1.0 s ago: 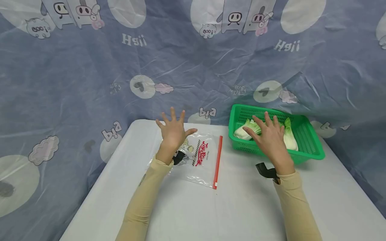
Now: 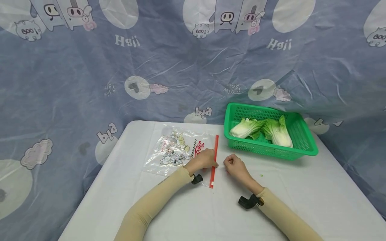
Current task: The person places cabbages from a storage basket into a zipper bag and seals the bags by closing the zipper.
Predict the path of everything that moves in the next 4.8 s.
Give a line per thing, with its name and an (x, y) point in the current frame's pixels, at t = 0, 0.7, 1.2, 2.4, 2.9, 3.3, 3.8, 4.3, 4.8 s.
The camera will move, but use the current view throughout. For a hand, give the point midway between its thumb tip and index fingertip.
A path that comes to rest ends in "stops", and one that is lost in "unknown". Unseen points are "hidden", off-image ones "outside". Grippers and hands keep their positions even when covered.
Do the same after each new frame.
clear zipper bag with red zip: (182, 155) (182, 154) (180, 151) (176, 150) (176, 151) stops
small napa cabbage: (247, 129) (247, 129) (247, 129) (247, 129) (247, 129) (247, 129) (242, 130) (244, 127) (250, 117)
left hand: (220, 164) (215, 158) (211, 147) (203, 140) (205, 141) stops
right hand: (231, 162) (225, 159) (218, 153) (225, 146) (246, 127) (250, 125) (249, 127) (248, 128) (257, 119)

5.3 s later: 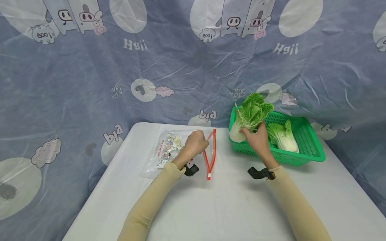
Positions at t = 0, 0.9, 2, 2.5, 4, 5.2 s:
clear zipper bag with red zip: (179, 154) (188, 149) (191, 154) (191, 153) (213, 146) (213, 132)
small napa cabbage: (249, 117) (224, 137) (216, 150) (214, 149) (225, 146) (211, 130)
left hand: (207, 144) (214, 136) (221, 138) (218, 136) (211, 163) (195, 113)
right hand: (252, 120) (230, 140) (215, 157) (221, 153) (247, 132) (251, 115)

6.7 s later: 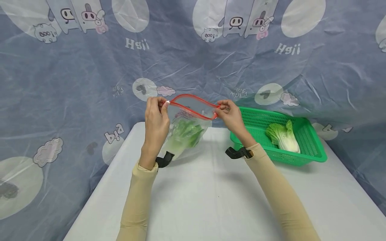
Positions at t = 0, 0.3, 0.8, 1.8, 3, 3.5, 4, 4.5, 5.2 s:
clear zipper bag with red zip: (188, 129) (191, 134) (206, 145) (207, 158) (207, 162) (206, 160) (205, 158) (205, 156) (204, 160)
small napa cabbage: (183, 137) (185, 144) (197, 150) (205, 163) stops
large leafy napa cabbage: (284, 137) (284, 137) (284, 137) (284, 137) (285, 136) (293, 118) (290, 115) (262, 125) (232, 147)
left hand: (172, 103) (187, 123) (213, 131) (221, 145) (222, 147) (220, 144) (219, 141) (218, 136) (222, 134)
right hand: (221, 107) (221, 110) (233, 125) (265, 129) (293, 140) (299, 121) (292, 117) (260, 130) (236, 155)

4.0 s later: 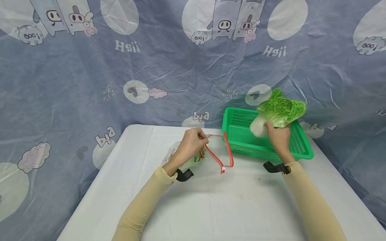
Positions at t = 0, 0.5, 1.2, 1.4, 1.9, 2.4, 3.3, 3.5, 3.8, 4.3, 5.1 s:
clear zipper bag with red zip: (197, 159) (196, 157) (195, 160) (195, 162) (193, 163) (194, 164) (197, 165) (200, 163) (199, 164) (196, 162) (201, 150)
large leafy napa cabbage: (276, 114) (249, 123) (221, 146) (220, 150) (218, 153) (215, 156) (216, 159) (218, 160) (215, 158) (209, 155) (208, 143)
left hand: (210, 141) (209, 136) (212, 134) (213, 134) (214, 134) (215, 135) (219, 142) (218, 142) (217, 140) (211, 134) (203, 128)
right hand: (280, 116) (250, 129) (227, 155) (226, 158) (222, 159) (218, 160) (222, 159) (224, 153) (220, 161) (231, 155) (235, 132)

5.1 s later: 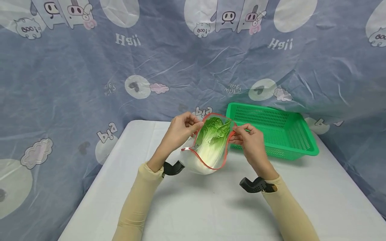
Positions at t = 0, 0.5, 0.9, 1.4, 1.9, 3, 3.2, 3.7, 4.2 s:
clear zipper bag with red zip: (204, 147) (211, 142) (213, 137) (202, 134) (194, 141) (201, 150) (200, 150) (199, 145) (194, 137)
small napa cabbage: hidden hidden (219, 153) (194, 152) (186, 158) (200, 168) (199, 169) (195, 162) (190, 154)
large leafy napa cabbage: (212, 142) (219, 139) (218, 134) (209, 128) (200, 137) (210, 144) (211, 144) (207, 138) (202, 131)
left hand: (206, 125) (202, 143) (198, 124) (184, 105) (198, 115) (192, 112) (188, 109) (178, 103) (172, 101)
right hand: (239, 129) (247, 123) (251, 121) (244, 121) (229, 120) (218, 131) (226, 133) (238, 135) (236, 125)

